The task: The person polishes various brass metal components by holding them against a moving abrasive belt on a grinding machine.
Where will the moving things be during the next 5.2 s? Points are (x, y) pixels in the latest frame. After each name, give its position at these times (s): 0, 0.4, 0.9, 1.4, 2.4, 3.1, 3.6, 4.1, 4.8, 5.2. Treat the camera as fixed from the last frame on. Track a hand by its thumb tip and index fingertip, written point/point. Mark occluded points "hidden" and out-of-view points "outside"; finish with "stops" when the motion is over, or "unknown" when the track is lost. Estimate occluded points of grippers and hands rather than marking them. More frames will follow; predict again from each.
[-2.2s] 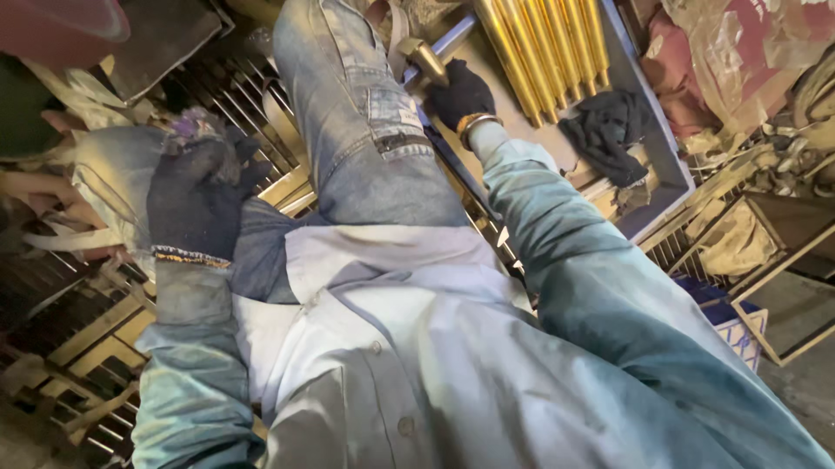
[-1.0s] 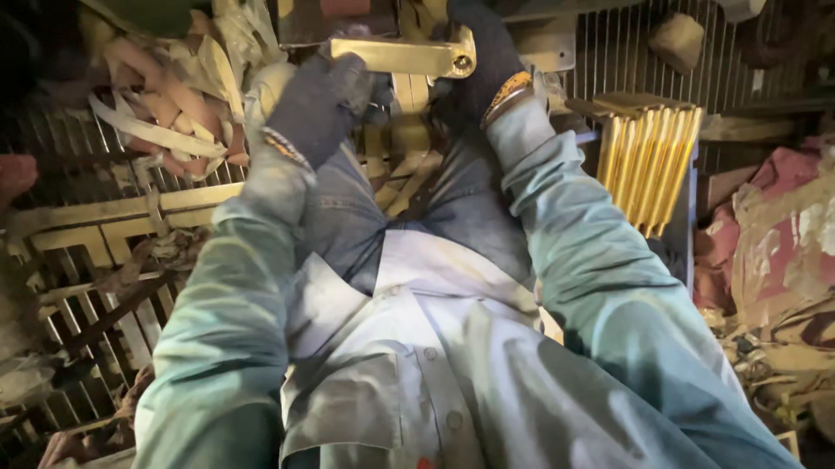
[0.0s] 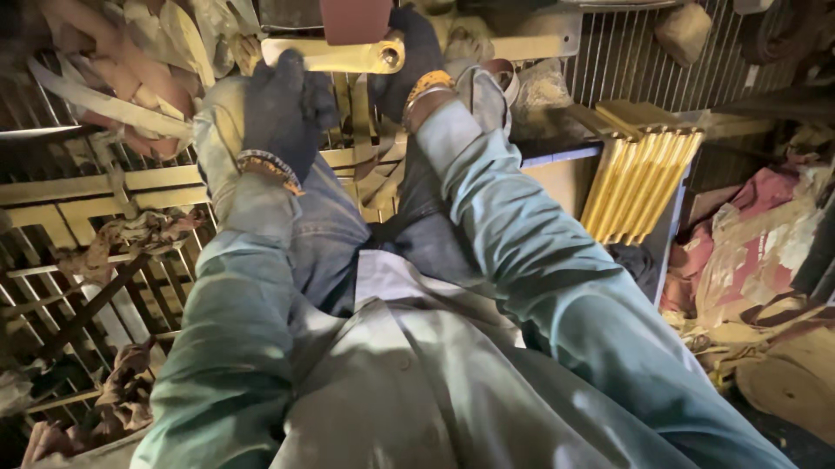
L-shaped brass component: (342, 57) (345, 53) (345, 50) (361, 53) (481, 171) (454, 180) (465, 155) (479, 121) (481, 95) (459, 98)
left hand: (290, 54)/(303, 60) (295, 51)/(313, 63) (291, 47)/(305, 58) (305, 47)/(316, 68) (353, 120)/(360, 99) (358, 105)/(367, 105) (354, 109)/(365, 94) (354, 94)/(362, 93) (358, 90)/(374, 85) (348, 94)/(374, 93)
right hand: (381, 59)/(388, 13) (375, 53)/(373, 15) (373, 52)/(377, 13) (399, 61)/(405, 21) (444, 183)/(442, 153) (418, 171)/(404, 165) (430, 148)/(419, 140) (432, 128)/(425, 130) (436, 106)/(435, 111) (431, 98)/(430, 120)

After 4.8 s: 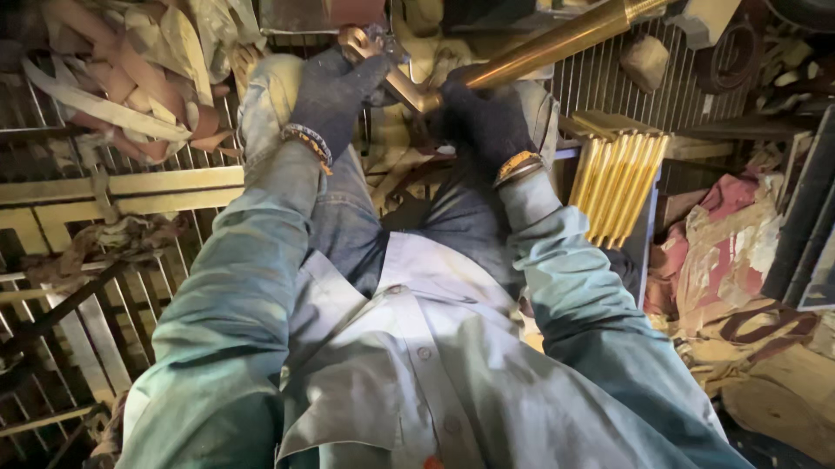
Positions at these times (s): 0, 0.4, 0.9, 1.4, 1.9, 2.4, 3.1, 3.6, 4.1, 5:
L-shaped brass component: (489, 74) (471, 74) (471, 107) (436, 82) (405, 58) (505, 129) (411, 43) (480, 134) (423, 50) (370, 31)
small purple-grey rag: (385, 47) hidden hidden hidden hidden hidden hidden (365, 104) (348, 86) hidden
left hand: (384, 61)/(397, 61) (374, 66)/(394, 70) (381, 103)/(384, 101) (383, 87)/(392, 51) (357, 48)/(376, 52) (380, 102)/(396, 71) (350, 54)/(379, 65) (380, 86)/(385, 63) (319, 31)/(356, 41) (290, 15)/(328, 24)
right hand: (448, 85)/(445, 94) (448, 71)/(444, 96) (439, 120)/(454, 88) (463, 32)/(464, 27) outside (468, 135)/(464, 116) outside (481, 122)/(475, 125) (427, 57)/(433, 56) (374, 32)/outside

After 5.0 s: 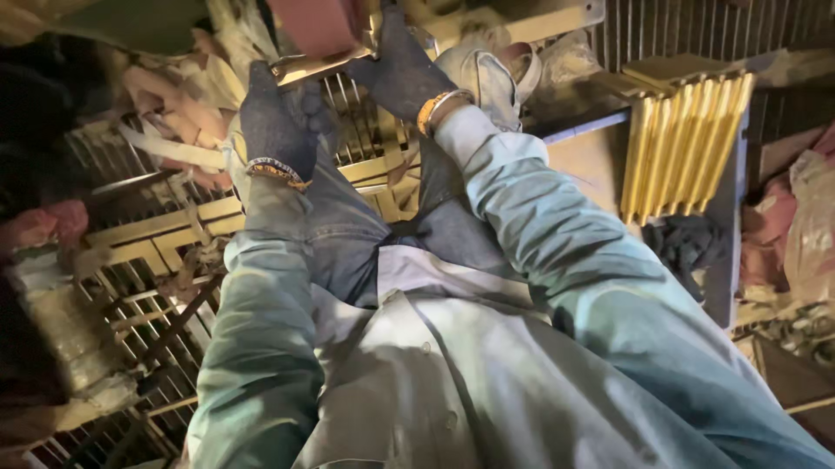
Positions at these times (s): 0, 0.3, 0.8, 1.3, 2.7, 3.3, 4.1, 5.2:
L-shaped brass component: (337, 60) (361, 50) (334, 64) (368, 59) (400, 161) (370, 63) (357, 64) (360, 66)
left hand: (256, 65)/(295, 63) (292, 68)/(314, 56) (306, 98)/(292, 81) (343, 95)/(339, 85) (344, 199)/(346, 187) (315, 84)/(334, 86) (294, 83)/(306, 92) (302, 84)/(305, 75)
right hand: (342, 60)/outside (369, 48)/(392, 2) (350, 67)/outside (372, 68)/(395, 13) (444, 166)/(423, 113) (402, 9)/(401, 7) (413, 39)/(406, 11) (414, 4)/outside

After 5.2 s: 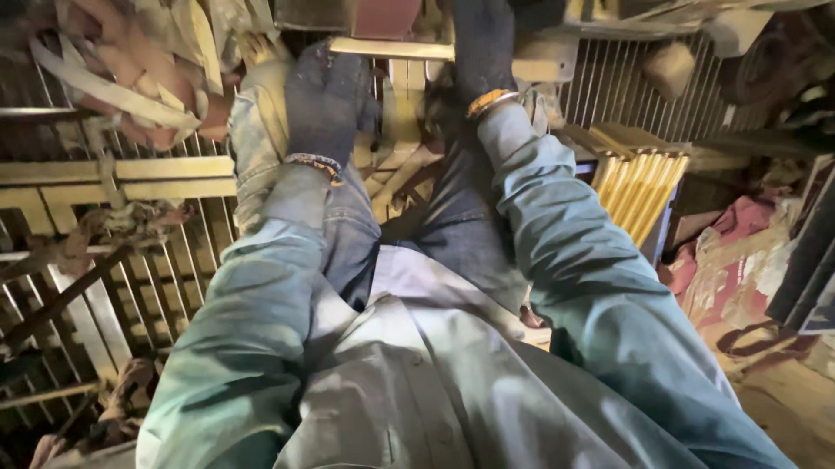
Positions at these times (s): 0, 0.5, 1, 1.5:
L-shaped brass component: (402, 50) (466, 166) (446, 77) (425, 53)
left hand: (352, 48)/(353, 41) (388, 183)/(395, 206) (376, 74)/(397, 53) (376, 48)/(390, 56)
right hand: (462, 8)/(455, 1) (466, 145)/(462, 146) (489, 54)/(537, 2) outside

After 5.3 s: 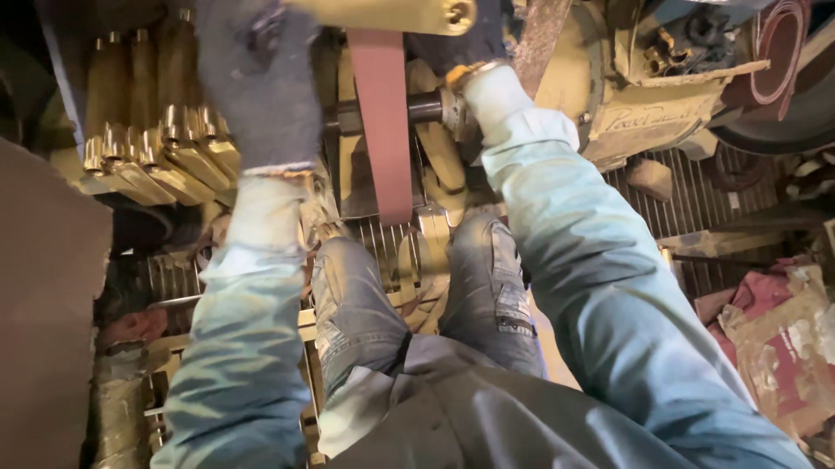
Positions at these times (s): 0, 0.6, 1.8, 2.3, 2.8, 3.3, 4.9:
L-shaped brass component: (398, 13) (397, 8) (416, 263) (404, 232) (394, 217) (395, 209) (419, 254)
left hand: (297, 20)/outside (312, 25)/(286, 6) (306, 219)/(273, 208) (318, 231)/(327, 209) (342, 225)/(364, 227) (338, 217)/(362, 219) (369, 274)/(382, 258)
right hand: (416, 31)/(403, 1) (419, 33)/(402, 1) (410, 312)/(380, 309) (431, 220)/(421, 214) (398, 230)/(409, 204) (395, 224)/(408, 195) (439, 270)/(436, 227)

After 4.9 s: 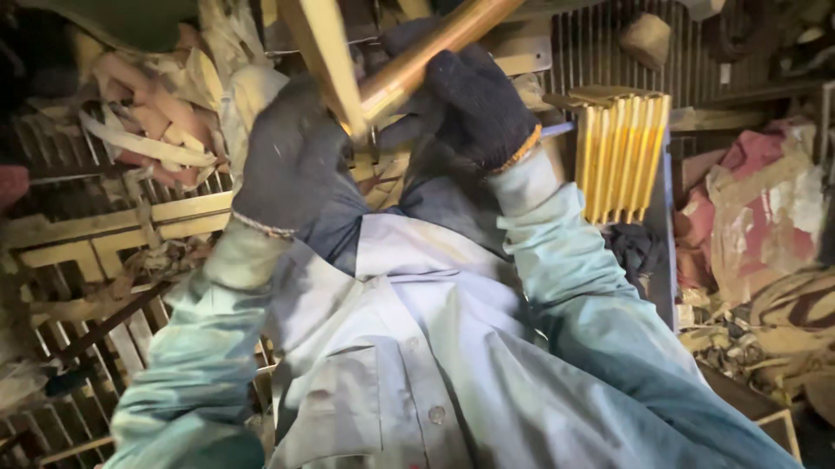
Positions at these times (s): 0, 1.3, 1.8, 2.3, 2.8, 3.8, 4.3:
L-shaped brass component: (398, 78) (260, 49) (244, 40) (244, 40) (272, 74) (236, 30) (267, 65)
left hand: (328, 103)/(345, 81) (226, 22)/(252, 26) (235, 21)/(250, 15) (232, 11)/(254, 18) (301, 80)/(275, 42) (266, 41)/(244, 3) (299, 64)/(284, 32)
right hand: (424, 103)/(421, 38) (344, 31)/(326, 26) (337, 69)/(321, 48) (340, 62)/(315, 43) (403, 97)/(384, 59) (333, 14)/(327, 29) (370, 1)/(355, 39)

